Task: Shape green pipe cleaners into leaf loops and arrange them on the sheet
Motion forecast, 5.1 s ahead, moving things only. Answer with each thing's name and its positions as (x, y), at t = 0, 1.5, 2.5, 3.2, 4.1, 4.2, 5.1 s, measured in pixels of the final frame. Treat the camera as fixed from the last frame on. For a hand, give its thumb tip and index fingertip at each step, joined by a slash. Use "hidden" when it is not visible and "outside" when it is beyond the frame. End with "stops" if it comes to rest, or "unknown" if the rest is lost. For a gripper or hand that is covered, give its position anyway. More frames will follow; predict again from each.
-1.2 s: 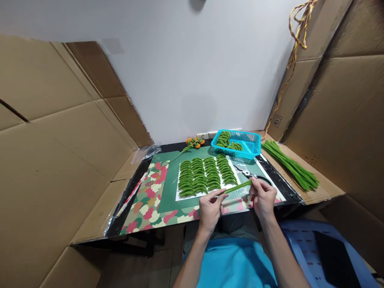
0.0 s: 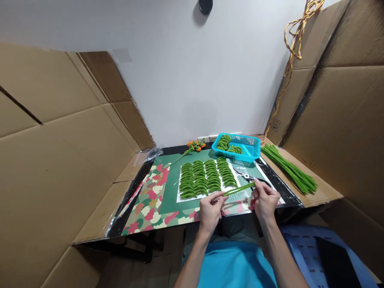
left hand: (229, 195)/(227, 194) (227, 192)/(225, 193) (233, 197)/(231, 201) (232, 196)/(232, 197) (232, 197)/(234, 201) (227, 192)/(232, 199) (223, 192)/(230, 197)
right hand: (256, 179)/(254, 187) (254, 182)/(253, 190) (256, 180)/(255, 186) (249, 181)/(250, 185) (231, 190)/(233, 191) (233, 188)/(234, 189) (228, 194)/(228, 200)

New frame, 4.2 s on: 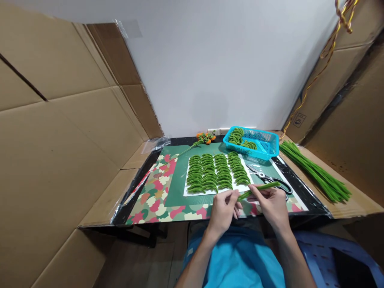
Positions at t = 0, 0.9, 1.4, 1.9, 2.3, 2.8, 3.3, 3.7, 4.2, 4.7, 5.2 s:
green pipe cleaner: (258, 190) (251, 196) (249, 197) (249, 198) (249, 200) (249, 200) (244, 197) (241, 197) (238, 196) stops
left hand: (240, 190)/(243, 198) (236, 190)/(243, 196) (235, 188)/(243, 195) (236, 190)/(241, 197) (239, 193)/(239, 199) (242, 194)/(240, 202) (239, 191)/(237, 199) (237, 190)/(235, 199) stops
right hand: (247, 187)/(247, 187) (241, 193)/(240, 199) (240, 194)/(235, 195) (242, 196)/(237, 197) (240, 195)/(238, 201) (239, 195)/(241, 204) (251, 199)/(247, 201) (248, 198)/(243, 199) (253, 195)/(243, 195) (253, 195)/(243, 196) (246, 193)/(244, 198)

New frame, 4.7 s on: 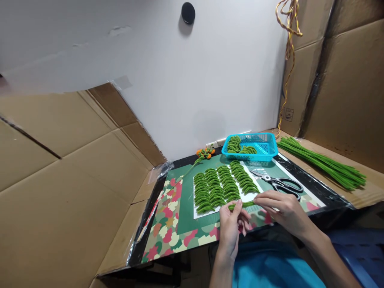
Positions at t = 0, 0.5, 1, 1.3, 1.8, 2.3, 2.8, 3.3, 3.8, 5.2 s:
green pipe cleaner: (248, 204) (248, 204) (247, 204) (247, 205) (249, 203) (243, 208) (243, 206) (243, 209) (251, 195) (253, 210)
left hand: (243, 197)/(244, 207) (244, 200)/(245, 207) (248, 202)/(248, 209) (250, 203)/(248, 209) (250, 204)/(250, 205) (245, 205)/(244, 208) (246, 205)/(243, 208) (245, 206)/(243, 209) (249, 200)/(255, 201) (254, 211)/(255, 216)
right hand: (263, 202)/(253, 205) (255, 202)/(255, 207) (252, 202)/(251, 206) (254, 204)/(251, 208) (257, 207)/(249, 209) (265, 207)/(253, 204) (261, 206)/(246, 209) (254, 209)/(244, 209) (253, 197)/(255, 203) (259, 207)/(258, 215)

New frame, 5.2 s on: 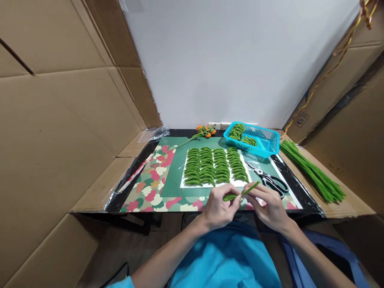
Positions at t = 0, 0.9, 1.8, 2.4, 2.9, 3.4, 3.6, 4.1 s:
green pipe cleaner: (241, 194) (239, 194) (235, 189) (242, 184) (233, 189) (241, 194) (236, 189) (229, 182)
left hand: (241, 196)/(241, 200) (244, 194)/(237, 198) (232, 180)/(231, 191) (236, 187)/(234, 193) (229, 182)/(228, 187) (239, 193)/(234, 198) (234, 187)/(231, 192) (233, 184)/(229, 187)
right hand: (247, 194)/(243, 200) (240, 192)/(246, 204) (235, 186)/(240, 199) (244, 180)/(242, 184) (227, 192)/(227, 200) (228, 195)/(237, 206) (230, 193)/(235, 200) (234, 183)/(234, 182)

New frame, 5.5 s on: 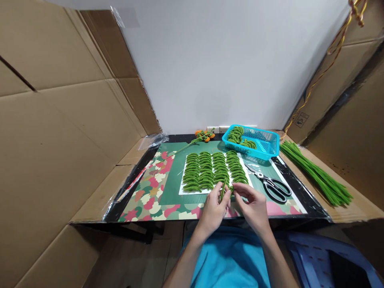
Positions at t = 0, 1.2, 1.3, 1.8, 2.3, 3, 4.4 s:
right hand: (234, 192)/(232, 186) (234, 192)/(236, 194) (234, 192)/(235, 192) (233, 193)/(230, 191) (234, 191)/(233, 191) (241, 191)/(233, 179) (233, 194)/(232, 197)

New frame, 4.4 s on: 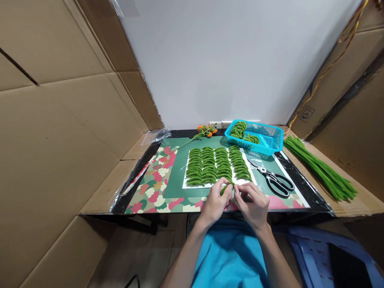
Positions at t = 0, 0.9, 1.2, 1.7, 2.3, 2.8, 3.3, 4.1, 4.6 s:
left hand: (234, 184)/(231, 190) (235, 187)/(228, 191) (233, 190)/(229, 192) (233, 189)/(231, 191) (234, 191)/(232, 195) (234, 189)/(231, 191) (237, 192)/(234, 196) (241, 192)/(239, 194) (233, 184)/(232, 187)
right hand: (236, 187)/(234, 190) (236, 189)/(233, 190) (236, 190)/(231, 188) (235, 189)/(231, 191) (236, 191)/(233, 194) (236, 189)/(234, 193) (237, 189)/(234, 194) (239, 187)/(234, 185) (235, 190)/(232, 181)

